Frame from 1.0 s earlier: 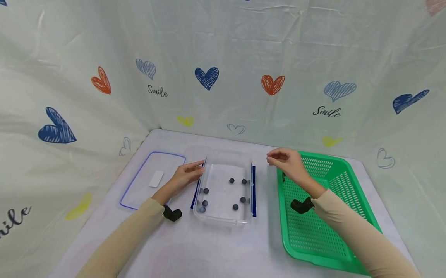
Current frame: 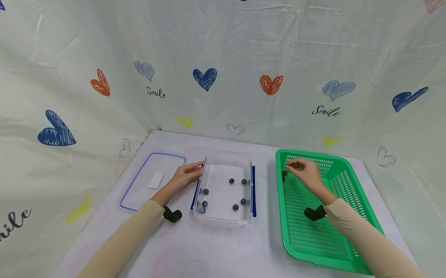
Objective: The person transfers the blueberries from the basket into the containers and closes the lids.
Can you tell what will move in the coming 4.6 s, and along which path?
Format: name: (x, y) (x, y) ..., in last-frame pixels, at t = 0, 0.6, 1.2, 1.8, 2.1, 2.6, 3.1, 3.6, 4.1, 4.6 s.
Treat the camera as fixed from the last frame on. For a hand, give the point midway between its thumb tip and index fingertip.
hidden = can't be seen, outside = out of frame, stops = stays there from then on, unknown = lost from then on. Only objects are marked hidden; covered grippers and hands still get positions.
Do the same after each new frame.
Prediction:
dark blueberry: (284, 178) (284, 178) (284, 178) (284, 178) (286, 175) (290, 169) (290, 164) (286, 161) (277, 158) (264, 157)
right hand: (286, 168) (284, 177) (282, 180) (283, 180) (286, 177) (290, 169) (292, 165) (287, 161) (279, 159) (265, 159)

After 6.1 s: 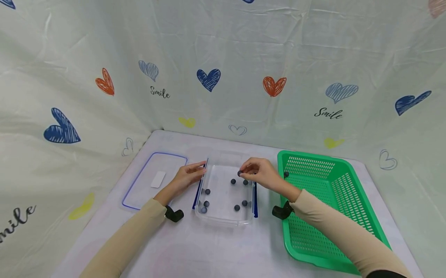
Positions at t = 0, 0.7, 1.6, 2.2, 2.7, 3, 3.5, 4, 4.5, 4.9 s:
dark blueberry: (240, 173) (209, 198) stops
right hand: (239, 175) (249, 167) (277, 160) (290, 164) (292, 169) (291, 172) (291, 174) (288, 175) stops

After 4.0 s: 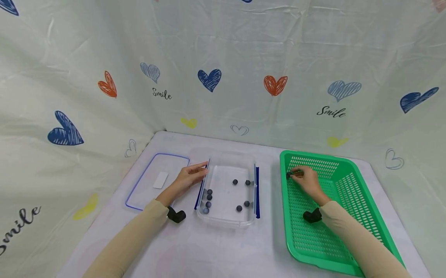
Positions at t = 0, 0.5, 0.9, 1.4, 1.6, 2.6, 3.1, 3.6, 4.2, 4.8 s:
dark blueberry: (289, 174) (289, 174) (289, 174) (289, 174) (290, 174) (295, 172) (298, 171) (299, 169) (296, 167) (290, 165)
right hand: (291, 175) (289, 176) (289, 174) (290, 175) (291, 176) (297, 174) (299, 174) (300, 172) (298, 169) (292, 167)

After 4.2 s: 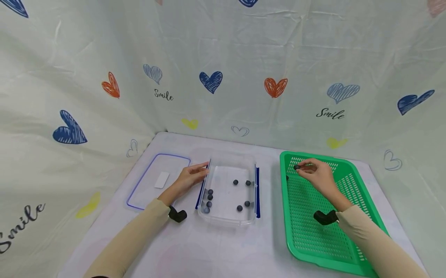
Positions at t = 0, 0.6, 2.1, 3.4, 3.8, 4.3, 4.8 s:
dark blueberry: (296, 167) (290, 165) (263, 160) (241, 174) (227, 194) stops
right hand: (297, 170) (292, 168) (263, 163) (240, 176) (241, 177) (246, 175) (257, 170)

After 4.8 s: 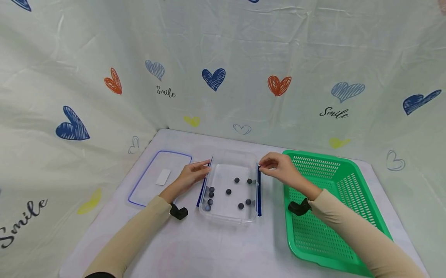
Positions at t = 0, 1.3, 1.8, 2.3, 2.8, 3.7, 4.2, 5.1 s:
right hand: (259, 169) (293, 166) (294, 171) (291, 175) (289, 177) (288, 178) (288, 177) (294, 175)

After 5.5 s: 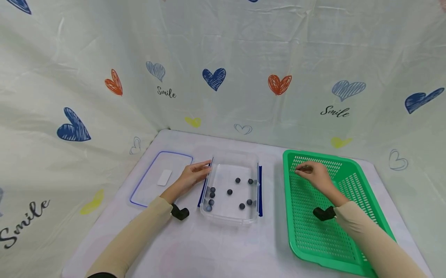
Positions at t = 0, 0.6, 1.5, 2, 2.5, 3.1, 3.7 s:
dark blueberry: (296, 171) (297, 168) (290, 164) (280, 162) (266, 162) (252, 167) (245, 175)
right hand: (296, 172) (297, 169) (290, 165) (280, 162) (266, 162) (251, 167) (244, 176)

